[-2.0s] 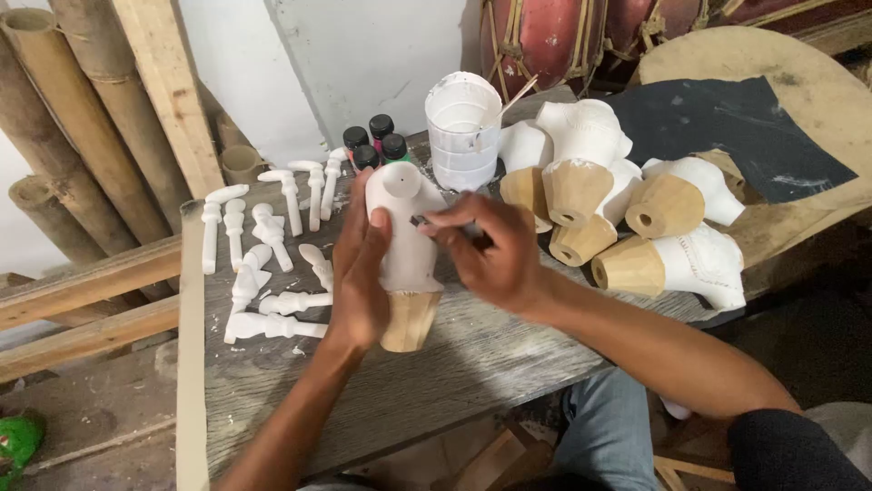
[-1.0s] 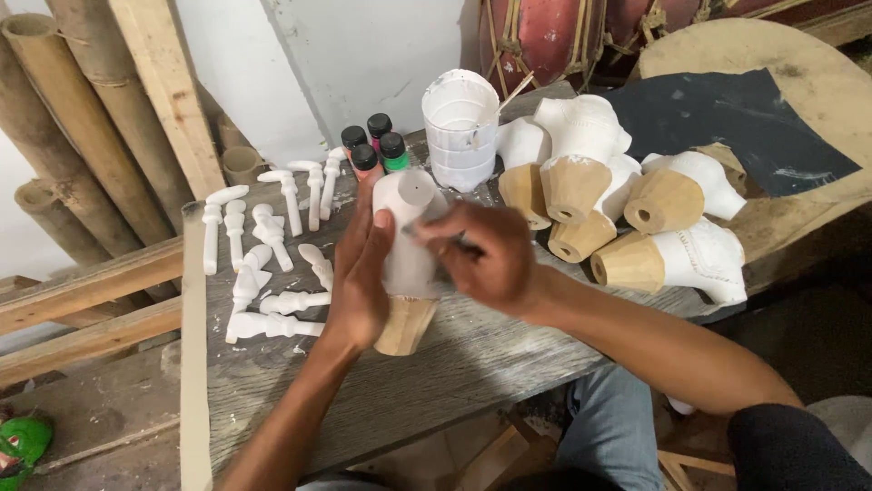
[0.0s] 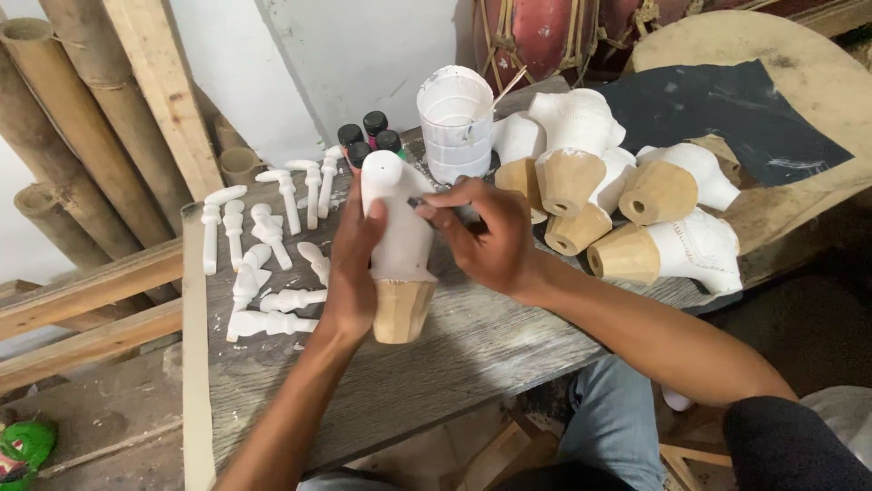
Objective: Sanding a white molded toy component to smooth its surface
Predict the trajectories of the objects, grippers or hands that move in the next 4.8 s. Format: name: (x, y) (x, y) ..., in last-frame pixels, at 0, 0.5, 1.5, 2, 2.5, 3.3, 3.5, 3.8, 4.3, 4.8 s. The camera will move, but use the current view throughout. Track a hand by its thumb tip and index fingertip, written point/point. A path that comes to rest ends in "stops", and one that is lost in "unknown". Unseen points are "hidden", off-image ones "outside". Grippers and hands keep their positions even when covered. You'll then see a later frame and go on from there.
small folded dark sandpaper piece: (416, 203) (424, 192) (403, 233) (407, 225) (411, 205) (410, 231) (407, 235) (413, 233) (416, 202) (412, 215)
left hand: (400, 199)/(383, 152) (389, 205)/(382, 184) (371, 199)/(412, 193) (379, 202)/(417, 194) (376, 203)/(407, 186) (377, 209)/(405, 186) (366, 209)/(387, 175) (366, 213)/(364, 166) (386, 206)/(363, 158) (373, 200)/(395, 169)
right hand: (426, 203)/(427, 207) (434, 196)/(434, 192) (414, 233)/(411, 238) (422, 233)/(416, 232) (424, 206)/(421, 207) (425, 229)/(417, 230) (420, 243)/(419, 243) (415, 242)/(422, 242) (426, 202)/(435, 206) (412, 213)/(414, 217)

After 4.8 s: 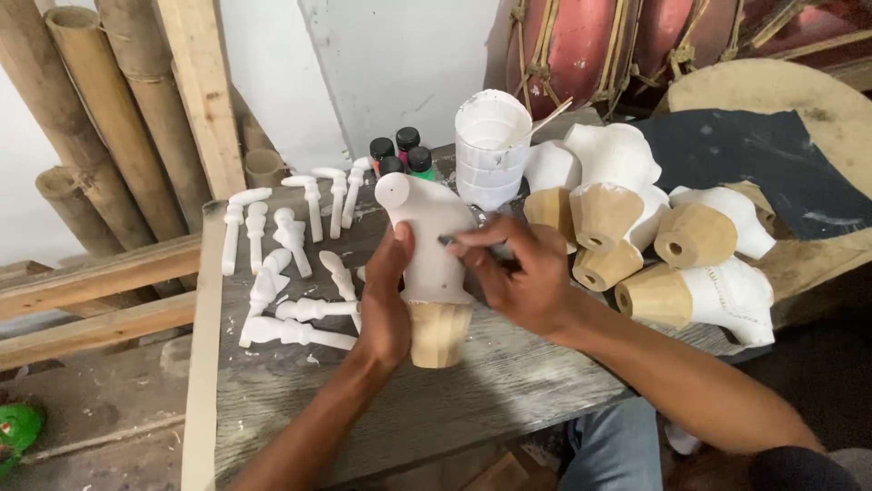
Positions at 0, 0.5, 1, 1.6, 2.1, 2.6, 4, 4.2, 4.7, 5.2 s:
small folded dark sandpaper piece: (448, 240) (456, 232) (449, 236) (437, 241) (428, 265) (423, 264) (429, 262) (433, 253) (435, 247) (437, 241)
left hand: (414, 223)/(432, 191) (446, 247)/(422, 216) (420, 217)/(435, 201) (425, 203)/(397, 203) (404, 215)/(413, 194) (405, 218)/(420, 206) (394, 213)/(442, 236) (396, 210)/(451, 237) (404, 214)/(446, 234) (414, 229)/(448, 231)
right hand: (449, 238)/(450, 243) (464, 232)/(468, 236) (462, 234)/(462, 234) (451, 240)/(448, 241) (437, 262)/(435, 267) (433, 268)/(430, 264) (441, 252)/(438, 254) (446, 257)/(442, 255) (444, 244)/(445, 245) (449, 243)/(446, 242)

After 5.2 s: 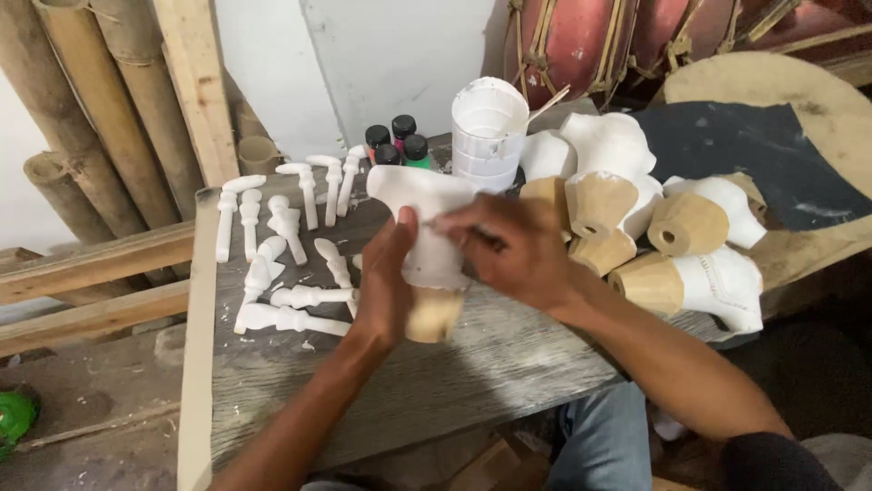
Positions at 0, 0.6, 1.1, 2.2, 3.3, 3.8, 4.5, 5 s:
small folded dark sandpaper piece: (431, 225) (425, 240) (418, 248) (421, 235) (432, 228) (443, 231) (448, 211) (439, 218)
left hand: (407, 214)/(442, 216) (400, 199)/(443, 221) (385, 198)/(436, 213) (390, 199)/(430, 230) (384, 211)/(435, 225) (394, 213)/(437, 215) (380, 196)/(442, 220) (382, 196)/(442, 221)
right hand: (442, 227)/(440, 226) (432, 242)/(430, 239) (431, 243)/(428, 244) (435, 235)/(430, 234) (447, 223)/(446, 228) (447, 236)/(457, 239) (459, 214)/(452, 211) (457, 222)/(450, 219)

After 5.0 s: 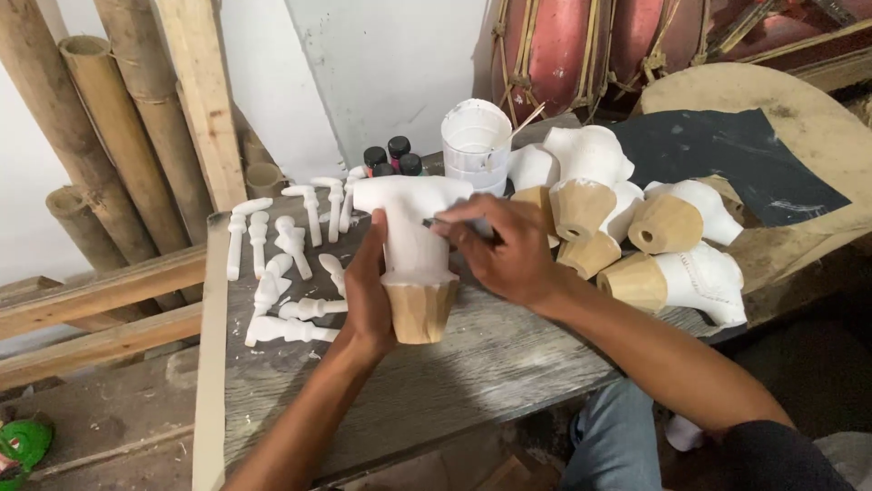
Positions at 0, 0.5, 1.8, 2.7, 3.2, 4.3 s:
white wooden puppet torso: (417, 256) (418, 244) (415, 243) (413, 236) stops
small folded dark sandpaper piece: (431, 222) (427, 223) (419, 245) (419, 229) (417, 243) (425, 231)
left hand: (378, 205)/(434, 226) (383, 191)/(435, 210) (394, 214)/(419, 202) (398, 208)/(426, 229) (393, 203)/(434, 217) (379, 212)/(435, 227)
right hand: (446, 225)/(440, 222) (438, 223)/(434, 221) (432, 243)/(427, 241) (427, 228)/(421, 228) (429, 243)/(423, 245) (437, 227)/(435, 226)

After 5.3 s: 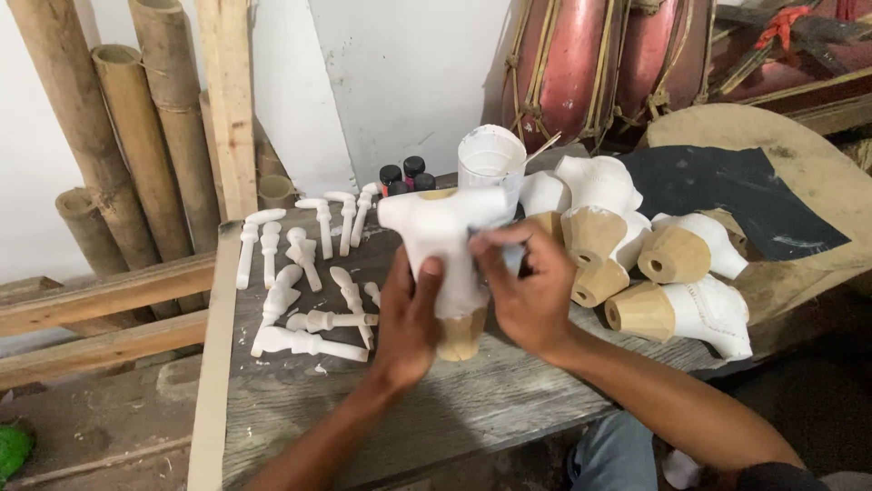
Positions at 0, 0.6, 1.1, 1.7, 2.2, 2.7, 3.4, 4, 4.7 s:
white wooden puppet torso: (451, 270) (448, 265) (447, 267) (438, 267) (435, 267) (452, 270) (437, 260) (439, 264) (439, 256)
small folded dark sandpaper piece: (476, 233) (460, 253) (462, 225) (447, 268) (432, 273) (460, 227) (446, 239) (452, 242) (443, 264)
left hand: (444, 251)/(461, 247) (437, 247)/(460, 257) (436, 244)/(466, 256) (438, 242)/(452, 244) (424, 245)/(436, 250) (437, 233)/(478, 247) (415, 216)/(456, 246) (421, 225)/(456, 248) (428, 238)/(441, 235)
right hand: (472, 239)/(479, 241) (465, 264)/(463, 263) (472, 227)/(465, 228) (456, 263)/(444, 265) (450, 278)/(438, 275) (467, 232)/(471, 233) (454, 240)/(454, 237) (466, 242)/(459, 241) (452, 261)/(450, 259)

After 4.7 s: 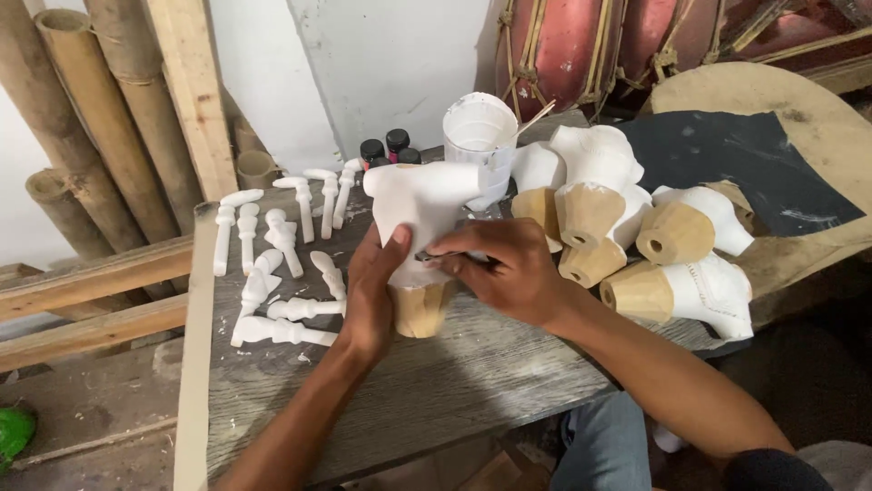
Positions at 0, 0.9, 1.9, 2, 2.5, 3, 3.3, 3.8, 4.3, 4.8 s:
small folded dark sandpaper piece: (424, 255) (422, 248) (410, 260) (411, 257) (420, 246) (418, 257) (422, 255) (442, 228) (416, 265) (421, 242)
left hand: (405, 227)/(424, 221) (400, 224)/(427, 244) (403, 214)/(428, 233) (401, 211)/(431, 230) (389, 212)/(438, 243) (385, 205)/(427, 247) (405, 226)/(445, 261) (410, 231)/(441, 270) (398, 222)/(420, 253) (399, 225)/(433, 258)
right hand: (433, 252)/(431, 249) (428, 246)/(423, 243) (418, 254)/(414, 253) (423, 250)/(416, 248) (435, 251)/(428, 248) (433, 253)/(431, 252) (441, 258)/(437, 254) (459, 227)/(452, 226) (423, 255)/(420, 254) (439, 234)/(427, 233)

